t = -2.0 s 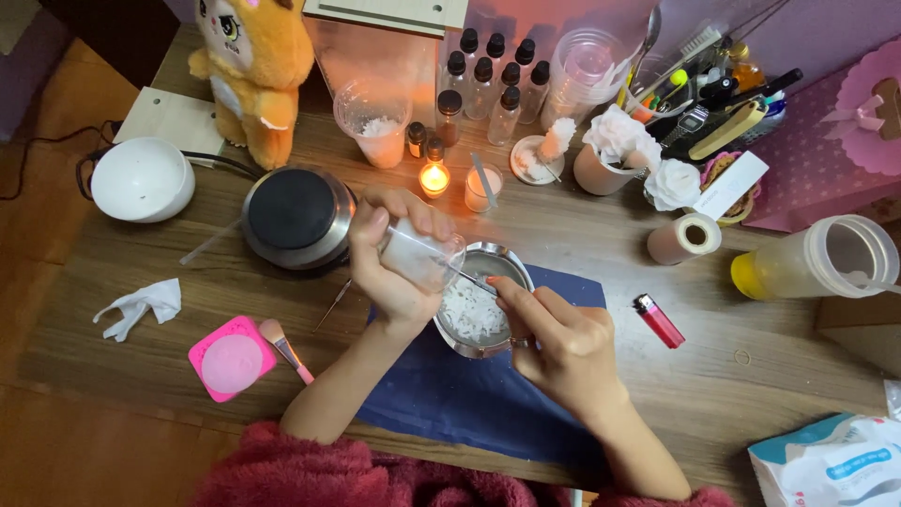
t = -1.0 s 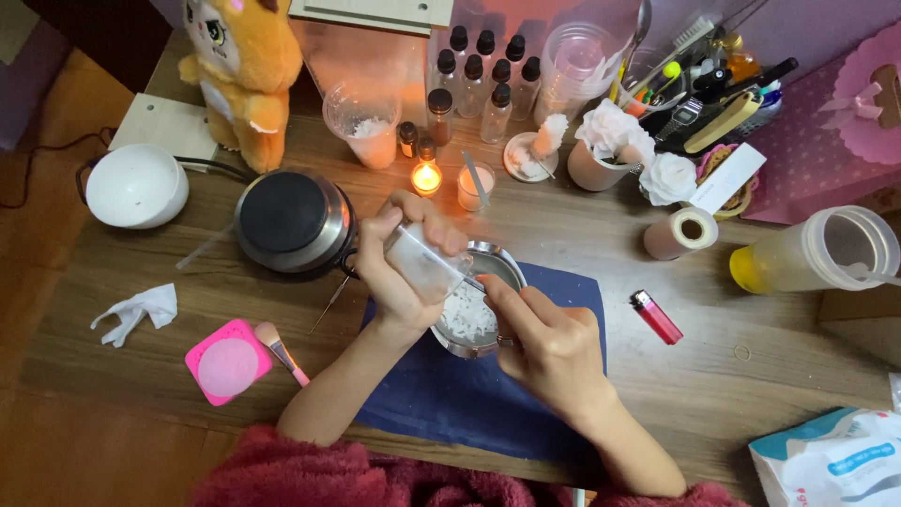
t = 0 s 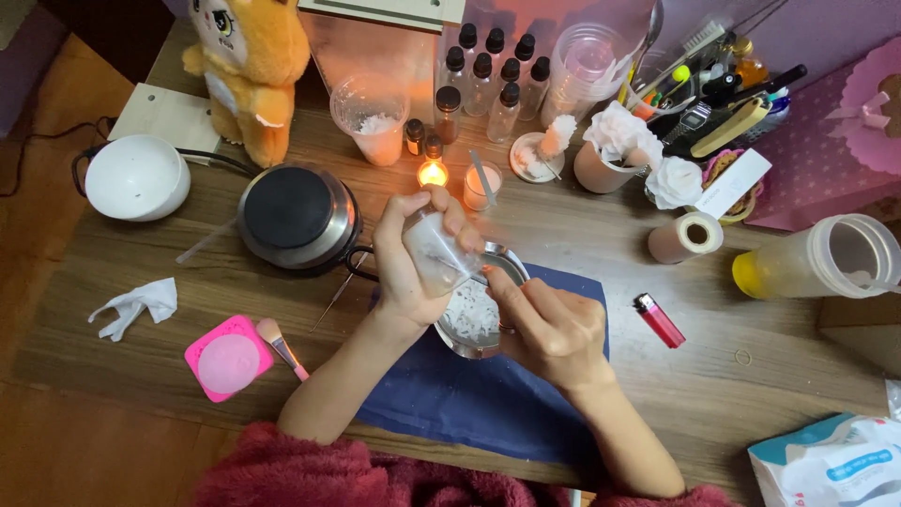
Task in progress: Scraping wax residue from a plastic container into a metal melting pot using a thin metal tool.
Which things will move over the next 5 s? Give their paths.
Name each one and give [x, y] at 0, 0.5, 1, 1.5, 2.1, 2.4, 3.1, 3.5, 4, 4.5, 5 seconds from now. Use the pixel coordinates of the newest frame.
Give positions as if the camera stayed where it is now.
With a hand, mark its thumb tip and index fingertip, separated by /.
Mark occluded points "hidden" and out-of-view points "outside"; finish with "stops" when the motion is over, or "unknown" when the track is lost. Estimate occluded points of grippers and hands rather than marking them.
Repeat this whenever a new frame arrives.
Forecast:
small clear container with white wax: [439, 253] [460, 242] [488, 278] [478, 280] [460, 258] [470, 265] [432, 246] [439, 251] [446, 262] [443, 255] [442, 252]
thin metal scraping tool: [493, 284] [610, 297] [617, 304] [610, 303] [600, 286] [628, 286] [530, 311] [492, 321] [481, 322] [469, 316] [467, 299]
left hand: [424, 194]/[438, 206] [449, 189]/[461, 196] [548, 276]/[548, 276] [536, 277]/[535, 283] [517, 257]/[517, 259] [521, 272]/[526, 270] [410, 189]/[425, 195] [419, 190]/[438, 209] [420, 201]/[444, 229] [408, 197]/[436, 227] [410, 194]/[431, 208]
right hand: [521, 296]/[491, 284] [622, 295]/[613, 298] [634, 301]/[623, 305] [622, 301]/[621, 310] [605, 285]/[602, 296] [642, 286]/[632, 291] [537, 319]/[535, 311] [494, 341]/[482, 297] [497, 340]/[476, 308] [480, 333]/[463, 298] [480, 310]/[460, 284]

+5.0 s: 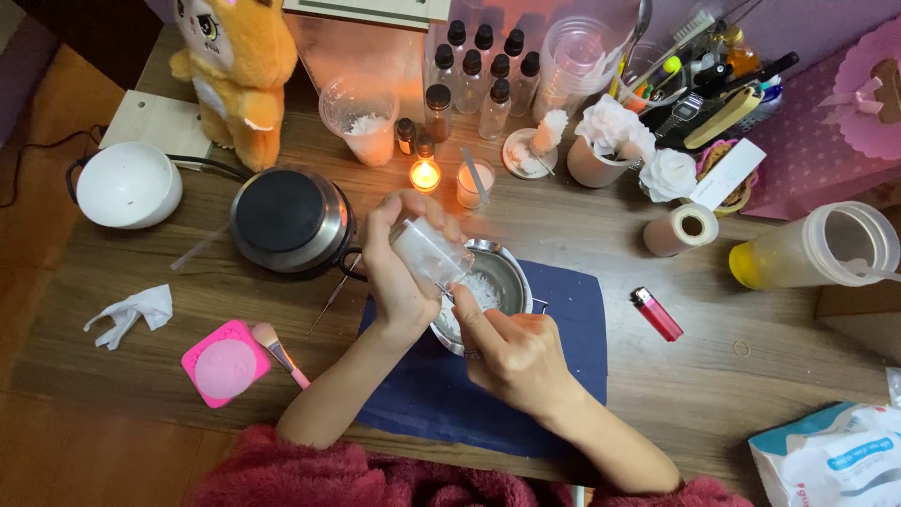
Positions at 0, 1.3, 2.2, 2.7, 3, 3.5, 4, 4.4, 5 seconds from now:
small clear container with white wax: [431, 255] [423, 263] [418, 242] [430, 247] [432, 243] [442, 249] [450, 248] [451, 243] [446, 238]
thin metal scraping tool: [456, 303] [467, 321] [479, 310] [470, 316] [475, 310] [476, 311] [470, 304] [469, 294] [466, 282]
left hand: [396, 198]/[418, 211] [394, 210]/[415, 231] [393, 188]/[407, 195] [408, 187]/[446, 200] [394, 167]/[437, 202] [432, 177]/[449, 190] [438, 188]/[449, 208] [435, 183]/[450, 195] [430, 180]/[448, 187]
right hand: [470, 313]/[449, 287] [480, 332]/[460, 305] [489, 325]/[474, 295] [481, 338]/[465, 302] [484, 335]/[468, 297] [481, 329]/[471, 295] [481, 331]/[465, 293] [480, 317]/[464, 293] [464, 298]/[456, 281]

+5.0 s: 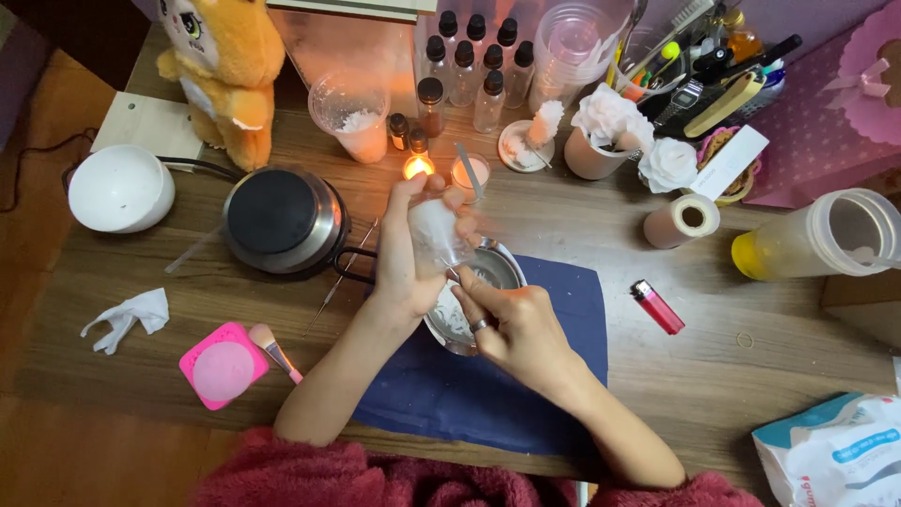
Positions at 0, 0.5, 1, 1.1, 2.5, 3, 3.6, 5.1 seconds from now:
small clear container with white wax: [439, 234] [425, 220] [431, 250] [463, 283] [455, 275] [440, 264] [447, 286] [436, 226]
thin metal scraping tool: [460, 279] [454, 273] [560, 298] [572, 288] [541, 293] [527, 279] [592, 296] [498, 289]
left hand: [421, 175]/[439, 182] [405, 166]/[419, 175] [444, 196]/[452, 213] [490, 234]/[498, 242] [529, 283]/[533, 279] [508, 261]/[503, 274] [500, 251]/[494, 273] [388, 198]/[418, 167]
right hand: [458, 295]/[450, 277] [455, 285]/[447, 270] [562, 302]/[548, 287] [590, 283]/[561, 274] [541, 298]/[519, 302] [526, 282]/[509, 276] [590, 299]/[560, 291] [519, 327]/[492, 281]

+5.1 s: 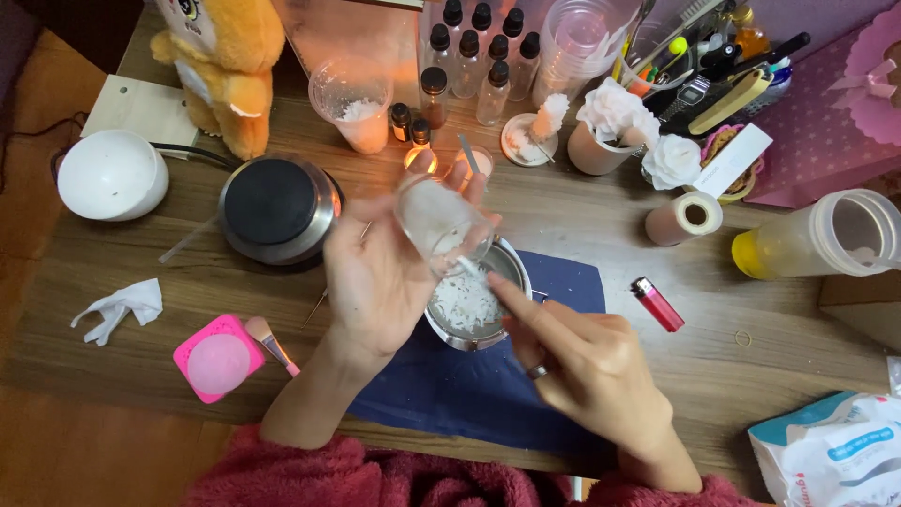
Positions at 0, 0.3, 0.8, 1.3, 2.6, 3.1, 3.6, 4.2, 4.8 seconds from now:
small clear container with white wax: [442, 225] [449, 229] [471, 272] [488, 286] [484, 268] [477, 271] [477, 274] [477, 274] [458, 250]
thin metal scraping tool: [504, 290] [549, 288] [557, 301] [547, 317] [548, 306] [538, 306] [534, 307] [533, 304] [522, 274]
left hand: [394, 196]/[425, 164] [417, 168]/[469, 193] [446, 218]/[475, 236] [435, 255]/[480, 252] [441, 240]/[470, 231] [427, 229]/[469, 239] [428, 223]/[476, 244] [434, 218]/[480, 245] [421, 187]/[467, 219]
right hand: [524, 329]/[499, 283] [571, 301]/[545, 273] [576, 301]/[565, 288] [571, 320]/[548, 306] [555, 309]/[543, 292] [544, 299]/[534, 285] [541, 320]/[535, 291] [543, 315]/[532, 289] [541, 285]/[520, 265]

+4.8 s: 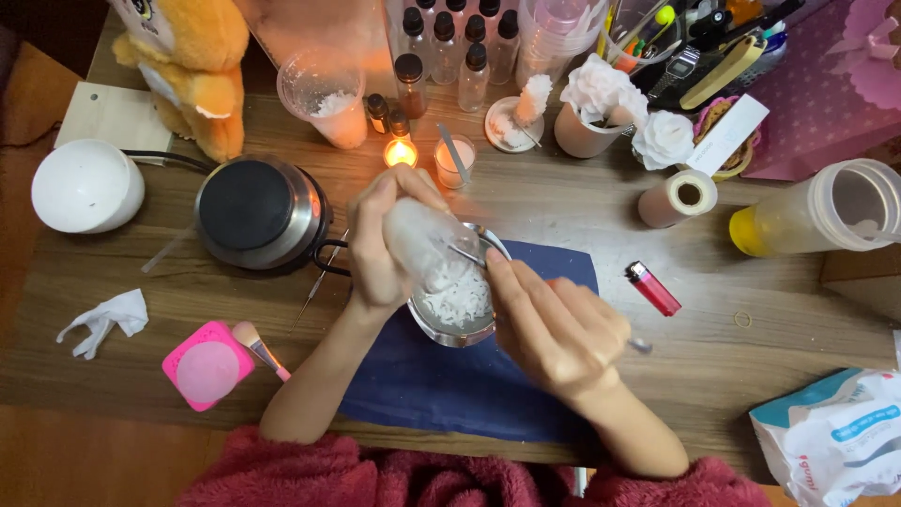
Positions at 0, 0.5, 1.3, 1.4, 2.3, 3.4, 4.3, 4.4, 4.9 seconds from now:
small clear container with white wax: [429, 245] [448, 278] [460, 322] [438, 322] [436, 242] [433, 281] [415, 278] [413, 275] [417, 268]
thin metal scraping tool: [493, 268] [579, 254] [560, 264] [579, 255] [540, 287] [506, 315] [489, 299] [485, 296] [558, 302]
left hand: [386, 181]/[439, 212] [416, 221]/[459, 241] [479, 260]/[497, 271] [472, 266]/[475, 274] [408, 176]/[443, 204] [382, 222]/[435, 252] [370, 207]/[422, 246] [367, 202]/[415, 243] [417, 207]/[441, 209]
right hand: [512, 279]/[492, 258] [584, 247]/[580, 242] [565, 258]/[563, 250] [586, 257]/[585, 246] [584, 287]/[547, 270] [535, 324]/[506, 294] [530, 319]/[490, 283] [530, 307]/[485, 281] [576, 290]/[561, 290]

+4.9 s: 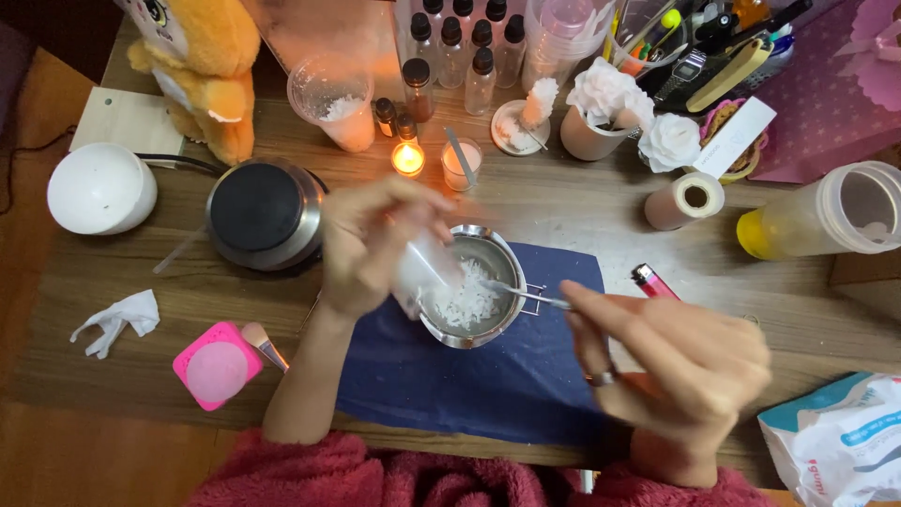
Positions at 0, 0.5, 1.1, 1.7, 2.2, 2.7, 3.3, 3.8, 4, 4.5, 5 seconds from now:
small clear container with white wax: [424, 270] [464, 321] [434, 324] [421, 268] [416, 282] [449, 297] [439, 279] [430, 274] [424, 273] [413, 260] [439, 311]
thin metal scraping tool: [563, 304] [563, 288] [602, 264] [550, 364] [498, 319] [503, 331] [492, 317] [488, 305] [483, 303] [467, 288] [551, 291]
left hand: [423, 210]/[447, 212] [489, 266]/[498, 291] [484, 278]/[469, 287] [401, 183]/[418, 216] [374, 207]/[404, 242] [399, 243]/[434, 278] [368, 222]/[410, 262] [368, 207]/[399, 246] [367, 203]/[390, 245] [372, 183]/[382, 220] [442, 258]/[465, 256]
right hand: [580, 292]/[566, 292] [581, 281]/[568, 281] [618, 255]/[608, 250] [569, 353]/[559, 333] [547, 356]/[503, 310] [542, 353]/[504, 320] [524, 345]/[494, 302] [520, 338]/[488, 290] [513, 326]/[482, 287] [513, 308]/[468, 275] [616, 301]/[561, 279]

